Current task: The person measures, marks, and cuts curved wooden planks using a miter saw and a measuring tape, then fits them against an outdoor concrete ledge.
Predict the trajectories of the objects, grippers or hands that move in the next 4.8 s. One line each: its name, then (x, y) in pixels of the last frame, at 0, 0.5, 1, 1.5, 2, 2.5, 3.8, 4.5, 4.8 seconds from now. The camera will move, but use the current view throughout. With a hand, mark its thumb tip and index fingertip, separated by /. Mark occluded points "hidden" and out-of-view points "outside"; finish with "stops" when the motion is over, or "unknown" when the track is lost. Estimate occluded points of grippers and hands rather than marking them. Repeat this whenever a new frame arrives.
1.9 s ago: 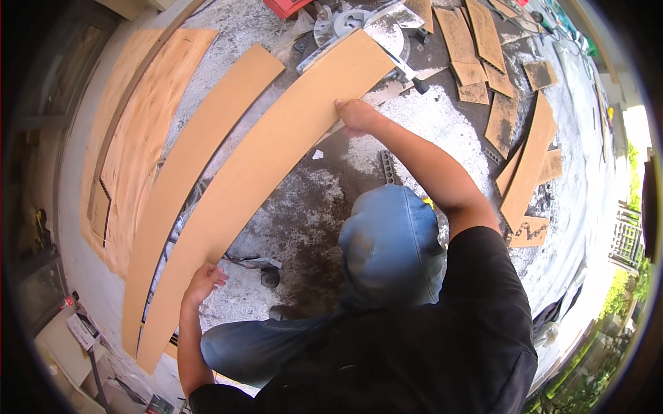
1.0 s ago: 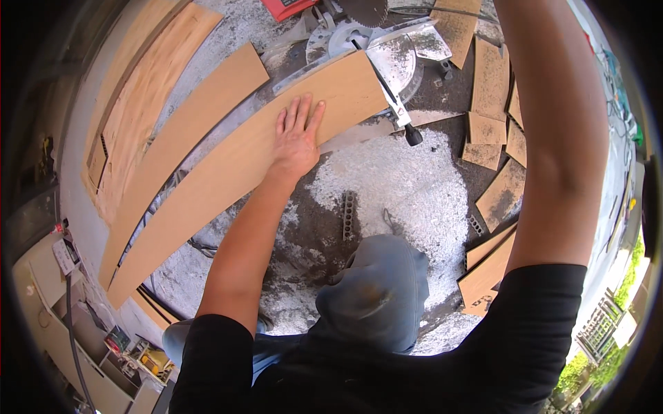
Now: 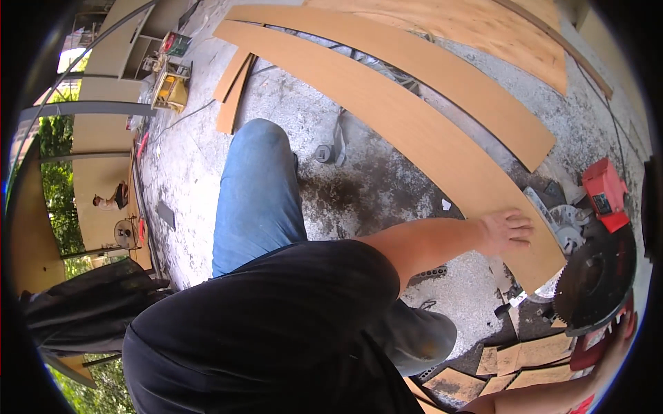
long light-brown wooden plank: (414, 126) (478, 174) (475, 177) (465, 168) (465, 169) (464, 170) hidden hidden (462, 167)
miter saw with red handle: (596, 279) (570, 303) (563, 298) (579, 293) (576, 294) (575, 292) stops
left hand: (507, 250)/(527, 248) (492, 244)/(527, 240) stops

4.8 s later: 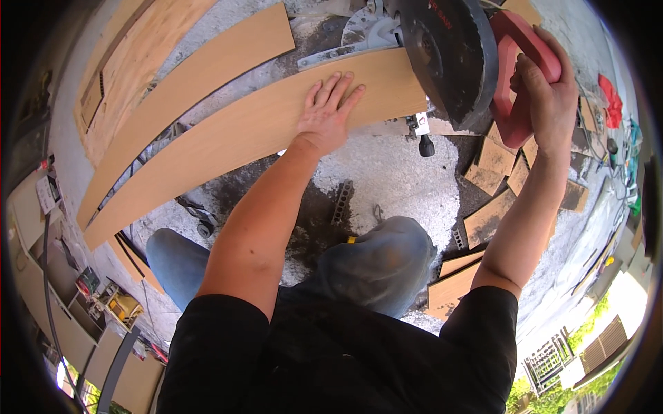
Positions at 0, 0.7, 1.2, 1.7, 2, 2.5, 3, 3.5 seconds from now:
miter saw with red handle: (460, 60) (479, 44) (459, 49) (449, 64) (464, 71) (460, 66) (452, 68) (451, 72)
right hand: (524, 55)/(532, 31) (520, 51)/(527, 27) (518, 64)/(530, 41) (514, 75)/(532, 53) (510, 82)/(532, 59) (509, 87)/(532, 67) (505, 97)/(527, 78) (501, 104)/(523, 87)

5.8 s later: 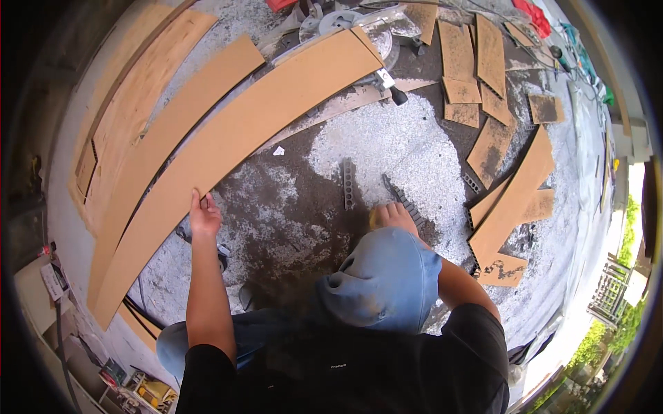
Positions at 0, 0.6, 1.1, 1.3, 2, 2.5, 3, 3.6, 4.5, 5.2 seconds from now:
long light-brown wooden plank: (228, 140) (280, 98) (280, 98) (280, 98) (280, 98) (280, 98) (280, 98) (298, 94) (311, 94) (277, 132)
yellow tape measure: (375, 217) (370, 192) (329, 206) (326, 201) (177, 229) (246, 155) (252, 144) (272, 143) (271, 132) (250, 134)
left hand: (192, 191)/(200, 189) (312, 141)/(318, 141) (334, 190)/(336, 183) (336, 188)/(335, 186) (198, 201)/(196, 222) (265, 129)/(259, 148) (274, 123)/(271, 143) (293, 112)/(289, 134) (292, 105)/(289, 114) (266, 120)/(263, 123)
right hand: (380, 224)/(381, 208) (365, 205)/(371, 186) (337, 189)/(333, 185) (340, 184)/(342, 188) (414, 74)/(402, 84) (436, 129)/(432, 136) (420, 72)/(416, 81) (426, 51)/(415, 55) (428, 36)/(426, 43) (420, 39)/(423, 46)

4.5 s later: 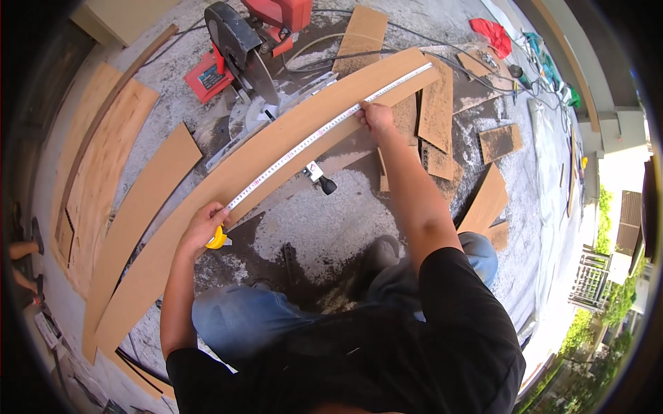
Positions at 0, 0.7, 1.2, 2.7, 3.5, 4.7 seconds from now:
long light-brown wooden plank: (254, 169) (228, 204) stops
yellow tape measure: (215, 238) (198, 232) stops
left hand: (230, 209)/(229, 214) (211, 222)/(209, 223) stops
right hand: (365, 102)/(362, 111) (357, 106)/(359, 114) (359, 105)/(363, 112) (235, 204)/(244, 205) stops

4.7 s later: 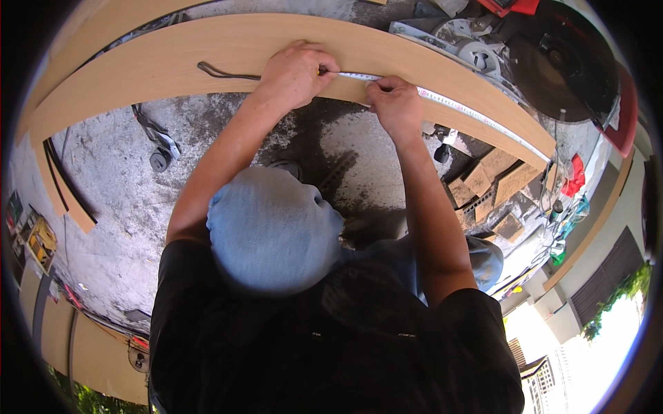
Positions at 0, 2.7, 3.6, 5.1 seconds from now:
long light-brown wooden plank: (306, 54) (356, 65) (358, 73) (324, 43)
yellow tape measure: (306, 71) hidden (312, 109) (312, 109)
left hand: (331, 73)/(329, 72) (364, 86)/(401, 67) (403, 93)/(434, 78) (405, 91)/(440, 74)
right hand: (370, 85)/(371, 93) (582, 127)/(584, 124) (529, 136)/(539, 131) (524, 121)/(537, 126)

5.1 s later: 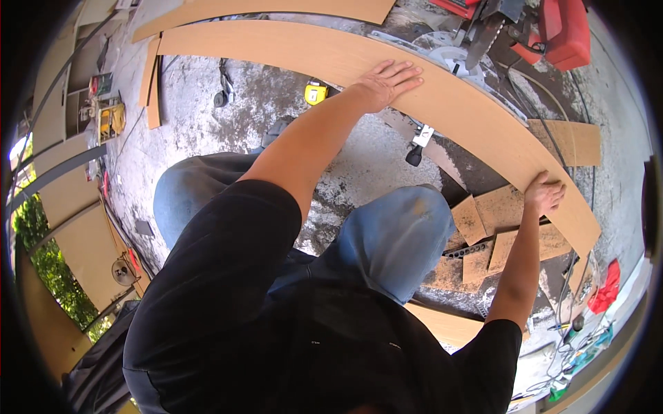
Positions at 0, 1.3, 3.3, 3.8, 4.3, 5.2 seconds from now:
long light-brown wooden plank: (368, 67) (392, 79) (395, 80) (385, 76) (380, 76) (359, 61)
miter saw with red handle: (502, 23) (502, 23) (502, 23) (501, 69) (498, 99) (459, 36)
right hand: (544, 170)/(562, 183) (548, 173)/(564, 182) (558, 162)/(571, 176) outside (526, 85)/(550, 87) (513, 66)/(552, 84)

